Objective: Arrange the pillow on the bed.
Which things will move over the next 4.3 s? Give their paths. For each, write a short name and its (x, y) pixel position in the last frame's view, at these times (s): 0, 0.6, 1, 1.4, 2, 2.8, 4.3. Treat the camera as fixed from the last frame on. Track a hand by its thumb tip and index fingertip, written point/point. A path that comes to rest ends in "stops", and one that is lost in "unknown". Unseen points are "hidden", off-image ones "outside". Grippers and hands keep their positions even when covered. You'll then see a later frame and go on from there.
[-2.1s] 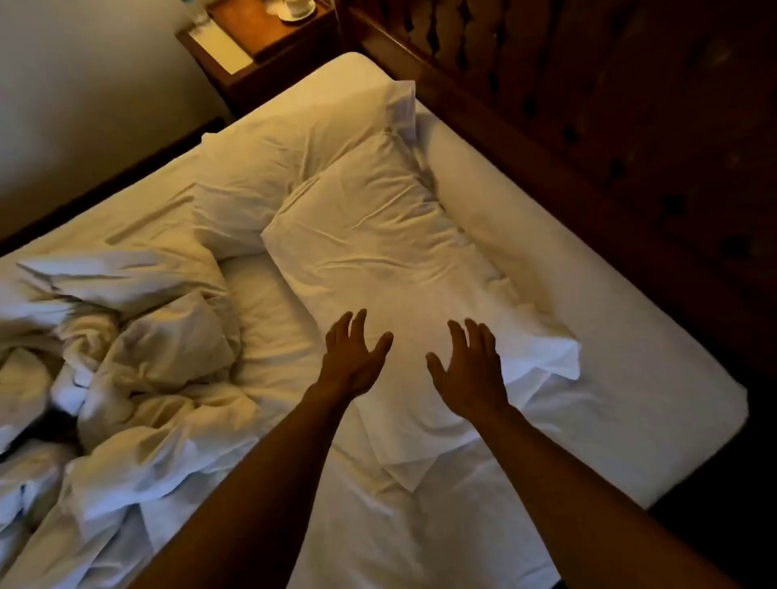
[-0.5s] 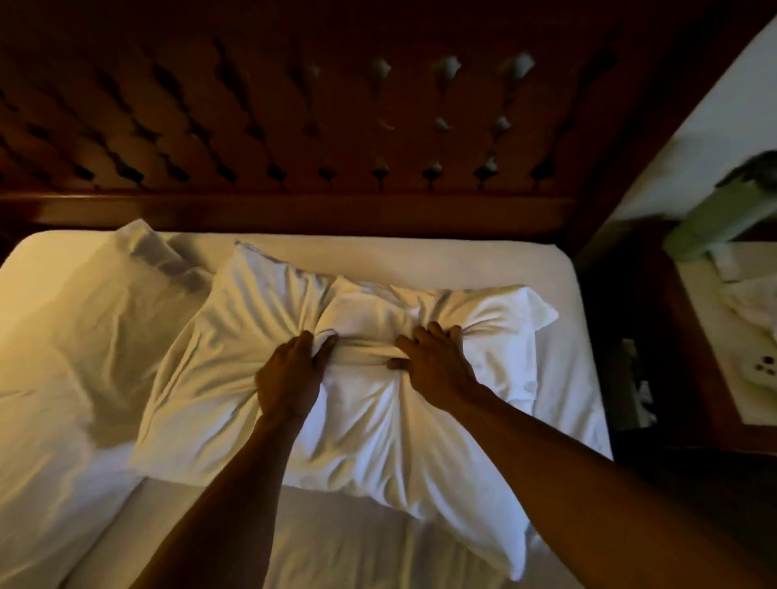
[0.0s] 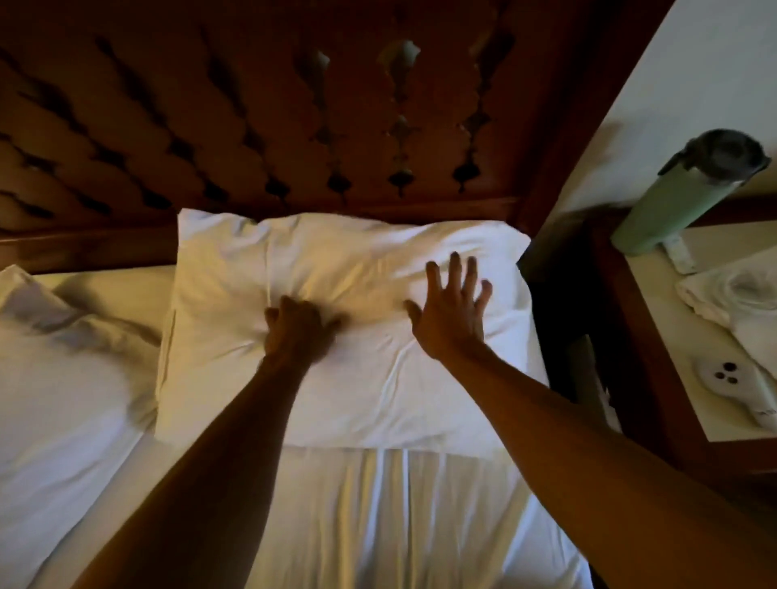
white pillow: (346, 330) (356, 344) (353, 341) (349, 298) stops
white pillow: (61, 413) (61, 413) (61, 413) (61, 413) outside (14, 373) (40, 363)
left hand: (343, 312)/(314, 321) (356, 330)/(320, 293) (355, 319)/(321, 285) (84, 421)/(69, 407) outside outside (432, 428)/(430, 390)
right hand: (410, 303)/(430, 269) (394, 299)/(415, 268) (391, 295)/(413, 264) (146, 381)/(149, 337) (34, 458)/(39, 430) outside (500, 438)/(488, 412)

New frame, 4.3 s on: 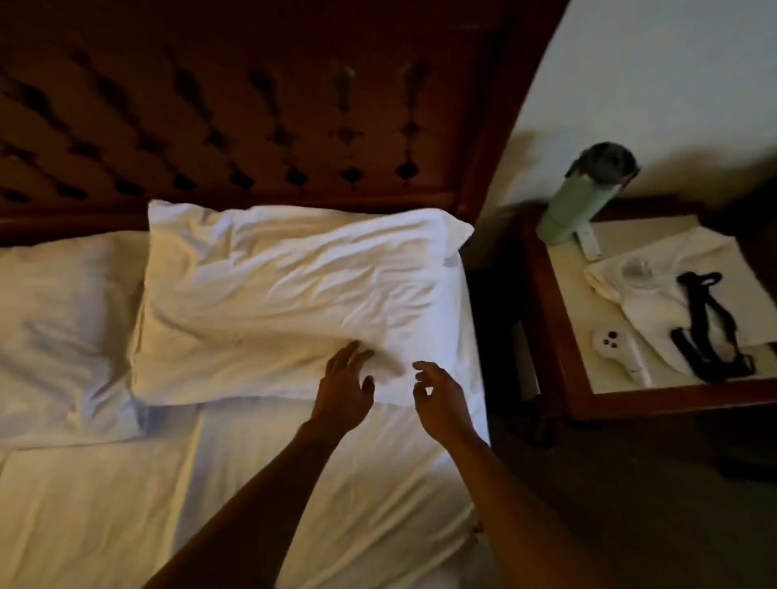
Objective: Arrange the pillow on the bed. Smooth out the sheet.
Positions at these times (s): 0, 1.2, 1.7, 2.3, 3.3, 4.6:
left hand: (367, 382)/(369, 352) outside outside outside outside outside
right hand: (420, 388)/(413, 369) outside outside outside outside outside

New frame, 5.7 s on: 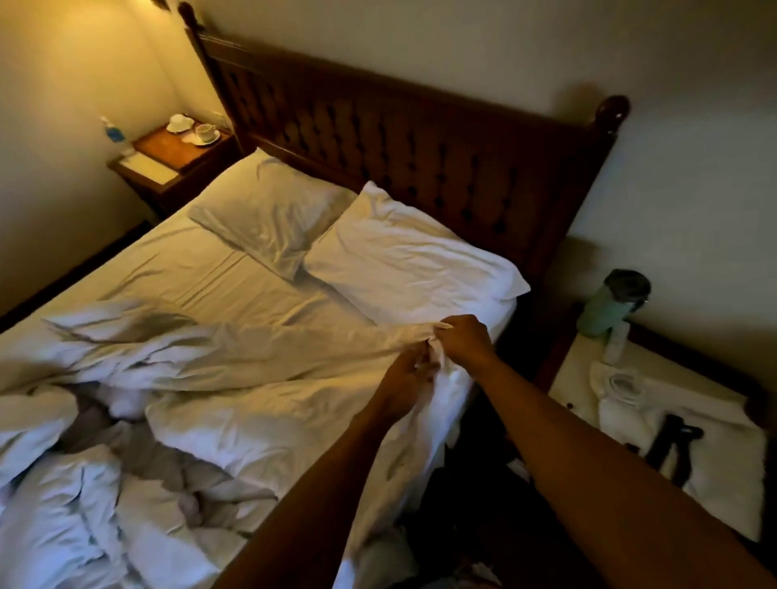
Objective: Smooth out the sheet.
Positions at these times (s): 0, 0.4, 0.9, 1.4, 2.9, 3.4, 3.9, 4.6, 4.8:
white duvet: (206, 437) (314, 366) (405, 310) (419, 258) (385, 267) (389, 253) (397, 258) (403, 260) (317, 358)
left hand: (431, 367)/(442, 364) (418, 309)/(417, 302) (412, 302)/(407, 300) (419, 193)/(416, 190) (359, 230)/(358, 225) (384, 198)/(384, 189) (406, 233)/(399, 217) (437, 259)/(429, 244) (431, 261)/(426, 253)
right hand: (438, 334)/(437, 343) (520, 286)/(505, 281) (551, 267)/(538, 261) (555, 253)/(548, 251) (449, 241)/(450, 242) (458, 234)/(460, 229) (445, 262)/(458, 255) (465, 278)/(473, 273) (466, 279)/(469, 275)

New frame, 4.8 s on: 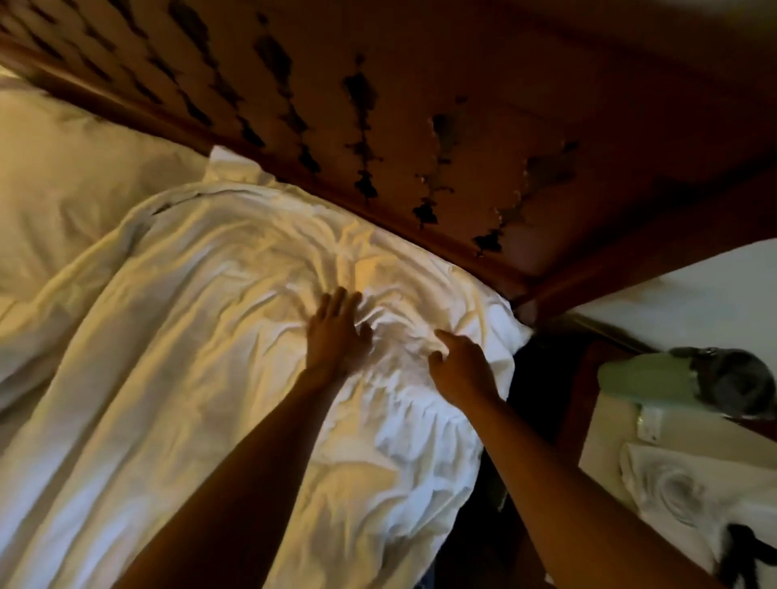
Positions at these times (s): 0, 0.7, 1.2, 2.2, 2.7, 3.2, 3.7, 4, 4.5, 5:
white duvet: (249, 376) (249, 376) (249, 376) outside outside outside outside outside outside outside
left hand: (367, 321)/(355, 294) outside outside outside outside outside outside outside outside outside
right hand: (435, 353)/(437, 332) outside outside outside outside outside outside outside outside outside

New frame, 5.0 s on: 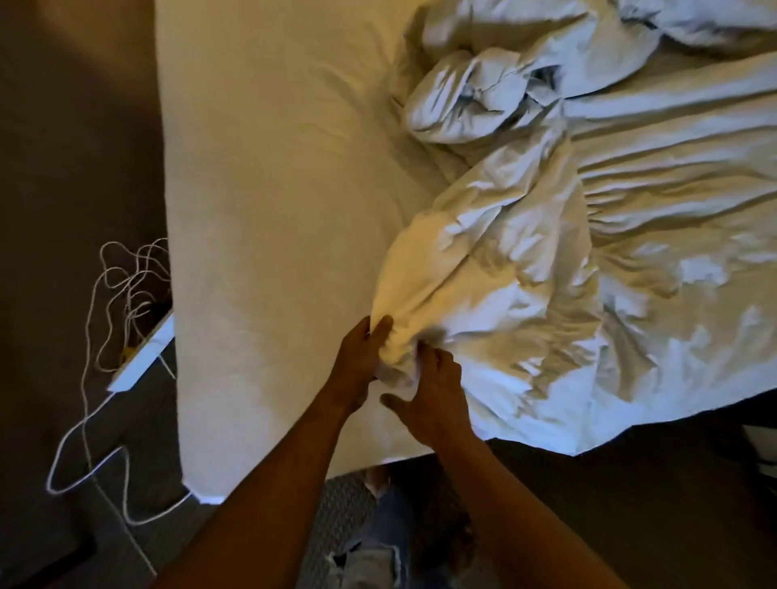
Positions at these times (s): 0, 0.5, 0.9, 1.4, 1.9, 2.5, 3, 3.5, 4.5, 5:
white duvet: (577, 225) (613, 247) (660, 275) (650, 290) (602, 365) (442, 367) (334, 390) (338, 388) (382, 366) (305, 350)
left hand: (389, 316)/(394, 318) (431, 359)/(431, 379) (423, 423)/(423, 430) (387, 470)/(387, 481) (206, 501)/(246, 477) (180, 447)/(179, 437) (122, 480)/(115, 491) (149, 473)/(155, 470) (271, 349)/(269, 351) (165, 322)/(163, 329)
right hand: (387, 396)/(418, 352) (461, 420)/(456, 432) (462, 459)/(458, 439) (407, 447)/(433, 434) (137, 569)/(155, 530) outside/(110, 571) (104, 588)/(131, 572) (189, 543)/(192, 525) (221, 435)/(243, 414) (196, 450)/(221, 443)

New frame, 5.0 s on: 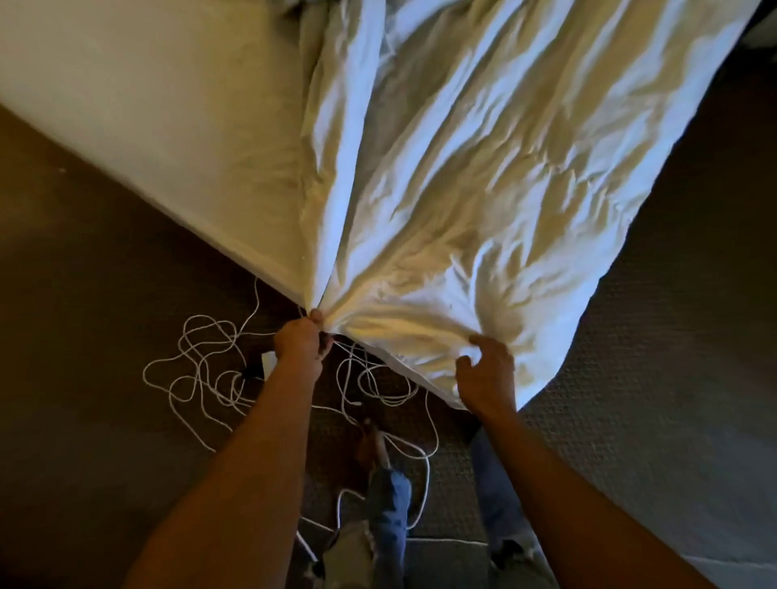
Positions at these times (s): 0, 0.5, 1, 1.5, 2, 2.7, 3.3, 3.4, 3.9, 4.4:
white duvet: (486, 176) (461, 202) (465, 197) (467, 193) (494, 188) (504, 203) (477, 190) (476, 192) (493, 155) (540, 155)
left hand: (319, 308)/(321, 319) (318, 311)/(313, 318) (332, 328)/(333, 338) (344, 327)/(347, 331) (379, 334)/(380, 343) (411, 345)/(414, 347) (318, 317)/(316, 320) (330, 321)/(325, 323) (483, 304)/(474, 281) (557, 310)/(533, 270)
right hand: (465, 360)/(472, 341) (492, 389)/(493, 390) (504, 443)/(502, 440) (503, 399)/(508, 394) (547, 435)/(544, 444) (567, 408)/(566, 413) (444, 378)/(445, 351) (448, 382)/(449, 355) (572, 329)/(573, 322) (617, 313)/(608, 324)

